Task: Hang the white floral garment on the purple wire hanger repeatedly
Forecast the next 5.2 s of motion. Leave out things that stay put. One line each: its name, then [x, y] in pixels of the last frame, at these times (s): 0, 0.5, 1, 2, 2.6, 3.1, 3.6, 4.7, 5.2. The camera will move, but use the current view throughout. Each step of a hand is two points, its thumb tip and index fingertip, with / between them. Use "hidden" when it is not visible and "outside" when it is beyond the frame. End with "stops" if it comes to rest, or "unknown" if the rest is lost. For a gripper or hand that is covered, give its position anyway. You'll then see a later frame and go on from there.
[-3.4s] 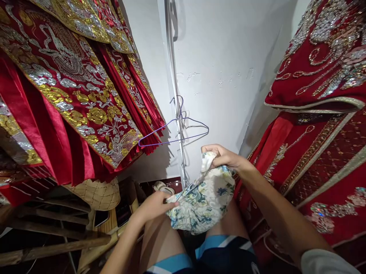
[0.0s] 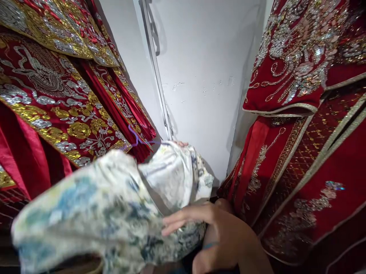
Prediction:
white floral garment: hidden hidden [168, 182] [172, 173] [171, 172] [173, 176] [181, 173] [183, 222] [188, 202]
right hand: outside/[164, 227] [185, 218]/[178, 210] [185, 194]/[189, 203] [182, 197]/[186, 205] [171, 144]/[172, 148] [171, 158]/[174, 161] [178, 186]/[180, 191] [177, 197]/[169, 195] [184, 161]/[181, 162]

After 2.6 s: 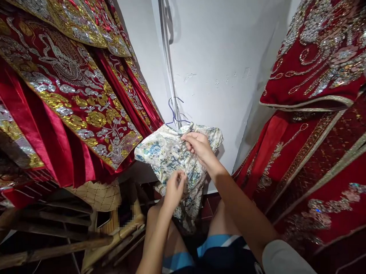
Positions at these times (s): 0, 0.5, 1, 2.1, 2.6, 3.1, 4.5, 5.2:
white floral garment: [180, 164] [182, 167] [189, 165] [192, 210] [196, 193] [175, 180] [189, 167] [186, 169]
left hand: [184, 175]/[184, 174] [163, 130]/[165, 131] [154, 175]/[152, 174] [185, 178]/[190, 181] [176, 211]/[173, 218] [144, 176]/[147, 176] [141, 137]/[141, 140] [148, 137]/[143, 136]
right hand: [182, 135]/[182, 139] [180, 150]/[183, 153] [187, 177]/[188, 182] [186, 187]/[178, 185] [193, 153]/[191, 154] [187, 150]/[180, 141] [219, 135]/[214, 130] unknown

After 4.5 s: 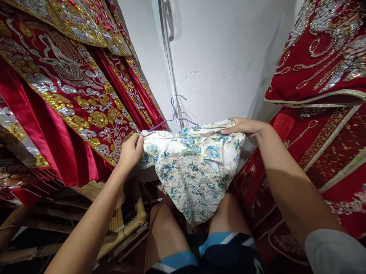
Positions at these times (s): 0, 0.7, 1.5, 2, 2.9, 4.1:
white floral garment: [192, 167] [188, 168] [146, 215] [188, 177] [178, 170] [180, 162]
purple wire hanger: [176, 125] [177, 125] [137, 182] [193, 124] [179, 130] [179, 130]
left hand: [143, 137]/[143, 140] [150, 137]/[145, 136] [166, 151]/[161, 144] unknown

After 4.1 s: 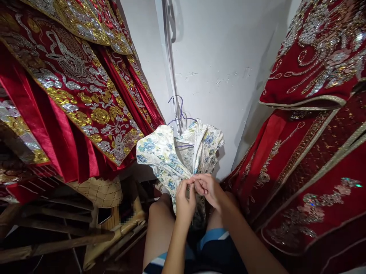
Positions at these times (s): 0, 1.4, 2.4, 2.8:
white floral garment: [180, 160] [183, 161] [198, 197] [182, 183]
left hand: [192, 185]/[195, 186] [138, 158]/[143, 166] [194, 188]/[192, 182] [166, 186]/[162, 195]
right hand: [194, 174]/[191, 183] [188, 167]/[188, 177] [197, 173]/[197, 173] [184, 145]/[182, 142]

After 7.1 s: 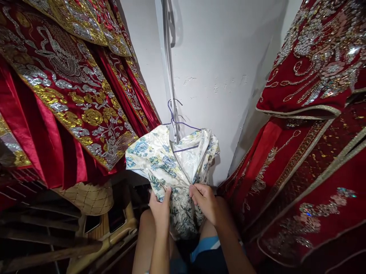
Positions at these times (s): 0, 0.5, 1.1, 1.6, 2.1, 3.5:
white floral garment: [174, 174] [181, 168] [183, 169] [168, 165] [192, 176] [169, 175]
left hand: [171, 187]/[159, 180] [187, 192]/[188, 196] [174, 149]/[174, 141] [125, 129]/[133, 135] [166, 167]/[167, 171] [144, 156]/[141, 162]
right hand: [190, 184]/[191, 199] [183, 160]/[181, 168] [179, 132]/[178, 139] [182, 163]/[182, 170] [200, 182]/[205, 193] [191, 148]/[196, 152]

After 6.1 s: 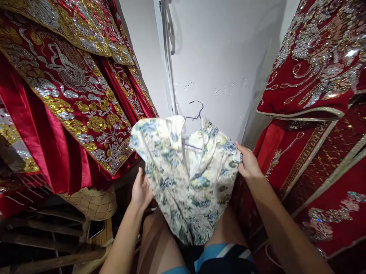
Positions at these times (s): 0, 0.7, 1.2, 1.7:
white floral garment: [186, 175] [174, 172] [177, 176] [176, 169]
purple wire hanger: [193, 132] [179, 139] stops
left hand: [144, 168]/[159, 168] [186, 193]/[177, 182] [182, 196]/[174, 184] [181, 196]/[174, 190]
right hand: [231, 142]/[229, 145] [202, 183]/[200, 186] [192, 190]/[193, 201] [191, 195]/[193, 202]

